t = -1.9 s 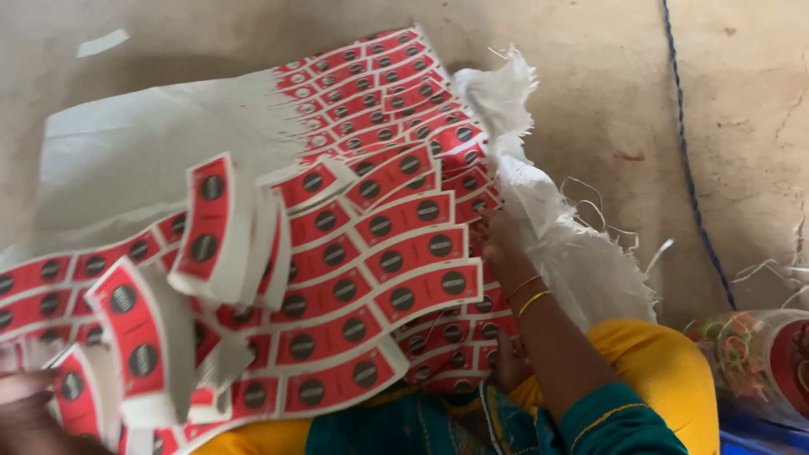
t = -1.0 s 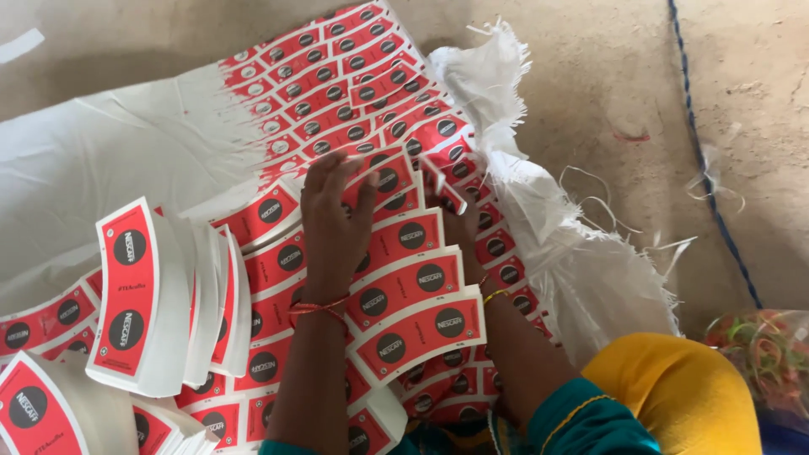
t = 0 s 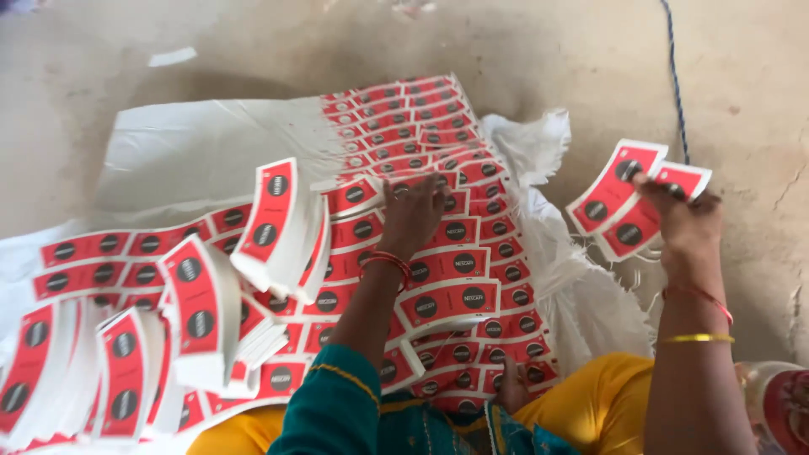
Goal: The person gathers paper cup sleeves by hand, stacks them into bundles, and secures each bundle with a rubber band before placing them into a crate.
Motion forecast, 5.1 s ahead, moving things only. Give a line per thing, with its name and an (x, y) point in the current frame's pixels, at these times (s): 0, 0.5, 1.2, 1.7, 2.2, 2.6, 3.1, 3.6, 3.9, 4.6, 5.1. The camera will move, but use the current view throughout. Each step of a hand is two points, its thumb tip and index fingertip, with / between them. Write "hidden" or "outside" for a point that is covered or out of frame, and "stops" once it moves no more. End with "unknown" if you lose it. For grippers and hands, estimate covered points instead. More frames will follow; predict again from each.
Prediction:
stack of red paper cup sleeves: (636, 200) (503, 308) (551, 343) (415, 261) (413, 305) (404, 286) (393, 292) (388, 297) (385, 286) (401, 296) (463, 399)
left hand: (445, 194)/(436, 179) (477, 318)/(478, 304) (407, 344)/(432, 339) (324, 352)/(308, 308) (378, 261)/(369, 245) (412, 312)/(386, 255) (340, 296)/(317, 251) (417, 311)/(443, 279) (324, 317)/(325, 286) (365, 351)/(336, 323) (445, 398)/(441, 361)
right hand: (642, 182)/(652, 179) (520, 322)/(520, 292) (573, 322)/(552, 311) (417, 296)/(435, 261) (422, 316)/(419, 277) (427, 304)/(421, 268) (393, 317)/(391, 263) (426, 321)/(423, 273) (393, 314)/(389, 242) (410, 335)/(415, 262) (569, 447)/(608, 374)

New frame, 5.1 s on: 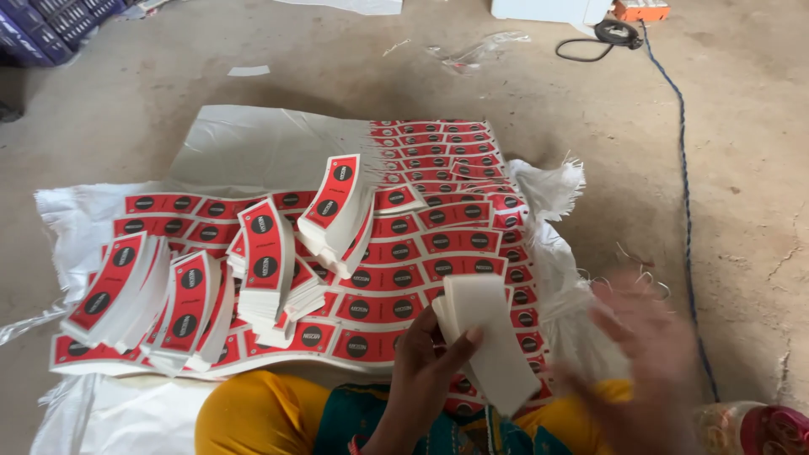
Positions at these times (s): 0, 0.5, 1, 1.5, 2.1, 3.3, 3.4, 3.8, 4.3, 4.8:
stack of red paper cup sleeves: (485, 336) (410, 331) (416, 322) (446, 301) (407, 284) (406, 302) (415, 299) (415, 294) (414, 290) (411, 286)
left hand: (475, 327)/(469, 311) (388, 324)/(348, 302) (393, 313)/(380, 309) (252, 280)/(214, 281) (279, 259)/(255, 256) (390, 341)/(391, 269) (399, 331)/(400, 267) (406, 332)/(391, 260) (416, 324)/(396, 274) (414, 328)/(386, 272)
right hand: (566, 374)/(602, 316) (424, 340)/(419, 315) (436, 331)/(429, 310) (474, 325)/(470, 302) (443, 299)/(430, 292) (418, 330)/(395, 272) (428, 329)/(413, 270) (430, 333)/(422, 257) (412, 315)/(433, 245) (396, 316)/(440, 235)

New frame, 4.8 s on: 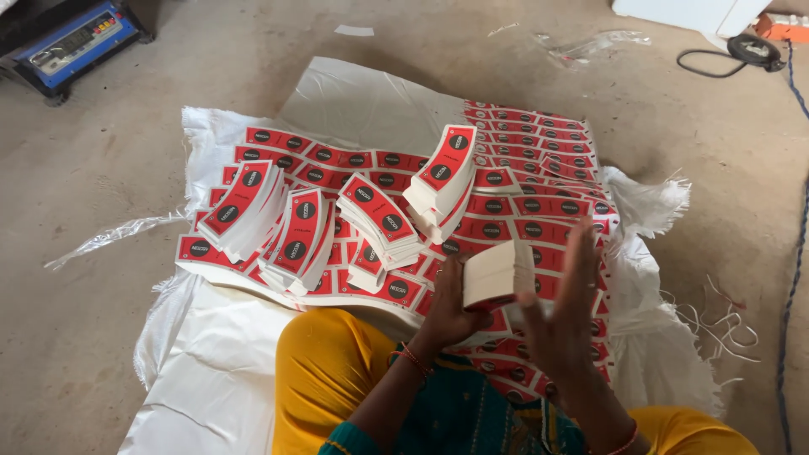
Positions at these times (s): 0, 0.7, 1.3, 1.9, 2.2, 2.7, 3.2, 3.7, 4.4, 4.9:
stack of red paper cup sleeves: (498, 276) (528, 261) stops
stack of red paper cup sleeves: (379, 222) (379, 222) (382, 218) (370, 220) (369, 230) (305, 414) (303, 428) (278, 421) (253, 414) (308, 378)
left hand: (492, 316)/(478, 256) (509, 260)/(494, 229) (366, 233)/(354, 225) (360, 241)/(364, 209) (368, 257)/(378, 224) (340, 418)/(311, 346) (337, 426)/(322, 368) (339, 410)/(295, 367) (327, 403)/(296, 354) (342, 399)/(310, 342)
right hand: (500, 297)/(554, 232) (548, 249)/(553, 248) (402, 229)/(408, 250) (377, 226)/(382, 239) (389, 239)/(387, 251) (347, 419)/(330, 356) (353, 413)/(330, 355) outside/(303, 367) (314, 429)/(281, 364) (327, 407)/(318, 342)

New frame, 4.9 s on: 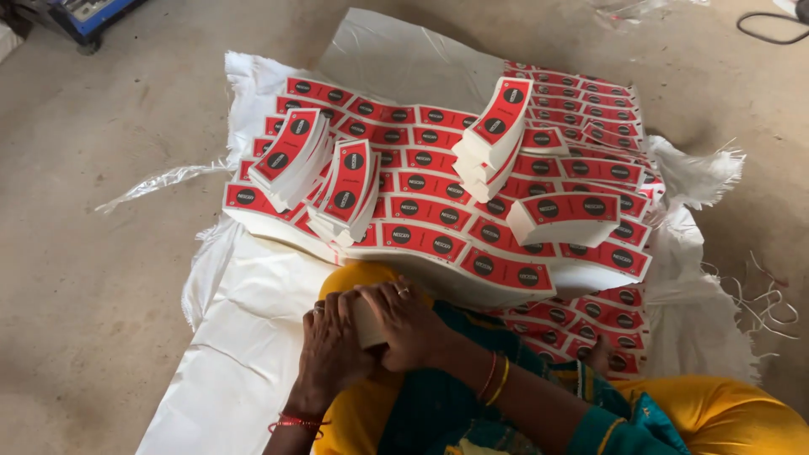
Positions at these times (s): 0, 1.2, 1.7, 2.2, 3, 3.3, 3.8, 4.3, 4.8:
stack of red paper cup sleeves: (565, 217) (565, 217) (579, 200) (590, 197) (578, 206) stops
stack of red paper cup sleeves: (367, 318) (591, 194) hidden hidden hidden hidden hidden hidden hidden
thin stack of red paper cup sleeves: (502, 112) (502, 112) (502, 112) (502, 112) (500, 123) (502, 105) (335, 345) (379, 329) (595, 168)
left hand: (383, 349)/(352, 293) (562, 193)/(549, 160) (525, 175)/(517, 174) (535, 169)/(525, 164) (475, 91)/(472, 107) (475, 87)/(481, 104) (344, 366)/(328, 319) (364, 336)/(350, 318) (574, 164)/(535, 136)
right hand: (370, 355)/(361, 292) (642, 174)/(642, 187) (632, 182)/(619, 164) (650, 183)/(633, 158) (507, 109)/(511, 121) (492, 105)/(494, 110) (367, 342)/(350, 334) (406, 332)/(398, 306) (622, 164)/(630, 148)

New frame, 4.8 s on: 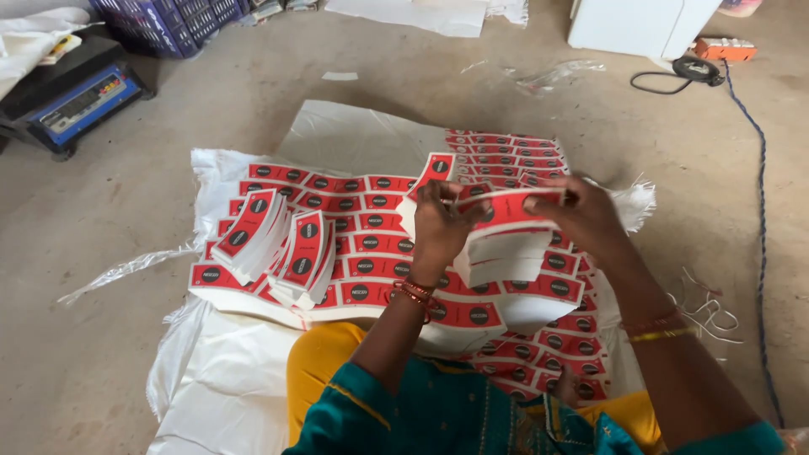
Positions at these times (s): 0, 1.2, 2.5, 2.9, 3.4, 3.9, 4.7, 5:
stack of red paper cup sleeves: (506, 253) (499, 231) (505, 309) (339, 396) (337, 409) (326, 404) (325, 415) (325, 415)
left hand: (490, 208)/(455, 188) (453, 225)/(456, 216) (468, 343)/(459, 283) outside/(296, 385) outside/(301, 407) outside/(295, 392) (310, 338)/(291, 318) (324, 340)/(308, 320)
right hand: (529, 204)/(536, 189) (556, 194)/(547, 228) (553, 326)/(535, 276) (395, 442)/(366, 352) outside/(352, 371) outside/(289, 392) outside/(297, 395) outside/(296, 392)

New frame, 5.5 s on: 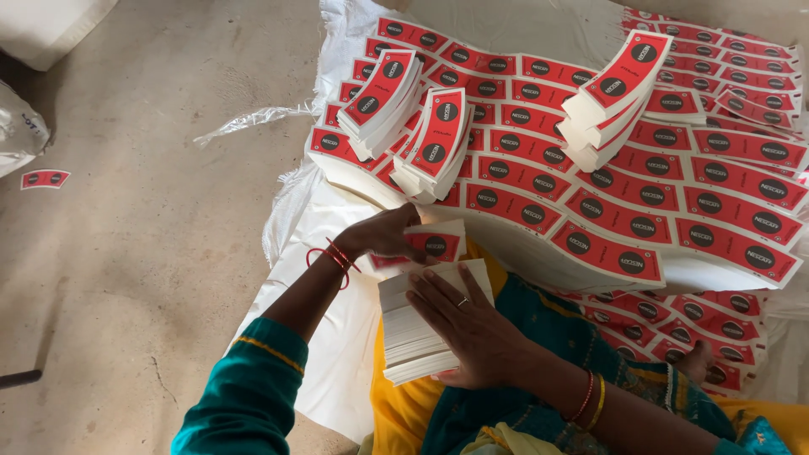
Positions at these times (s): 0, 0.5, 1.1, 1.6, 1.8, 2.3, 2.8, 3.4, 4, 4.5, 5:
stack of red paper cup sleeves: (432, 322) (431, 317) (438, 321) (442, 314) (442, 315) (427, 318) (429, 316) (431, 320) (426, 309) (430, 311) (439, 307)
left hand: (428, 265)/(416, 225) (434, 330)/(420, 246) (449, 385)/(421, 257) (449, 384)/(428, 260) (452, 382)/(430, 262) (411, 331)/(365, 247) (354, 252)/(385, 219) (395, 258)/(421, 255) (348, 282)/(317, 223) (332, 249)/(370, 209) (438, 379)/(436, 255)
right hand: (434, 379)/(412, 292) (442, 376)/(427, 287) (449, 382)/(439, 269) (517, 281)/(505, 240) (503, 285)/(478, 242) (460, 376)/(418, 268) (460, 380)/(423, 269) (456, 384)/(418, 274) (451, 370)/(418, 260) (454, 372)/(422, 261) (449, 374)/(435, 257)

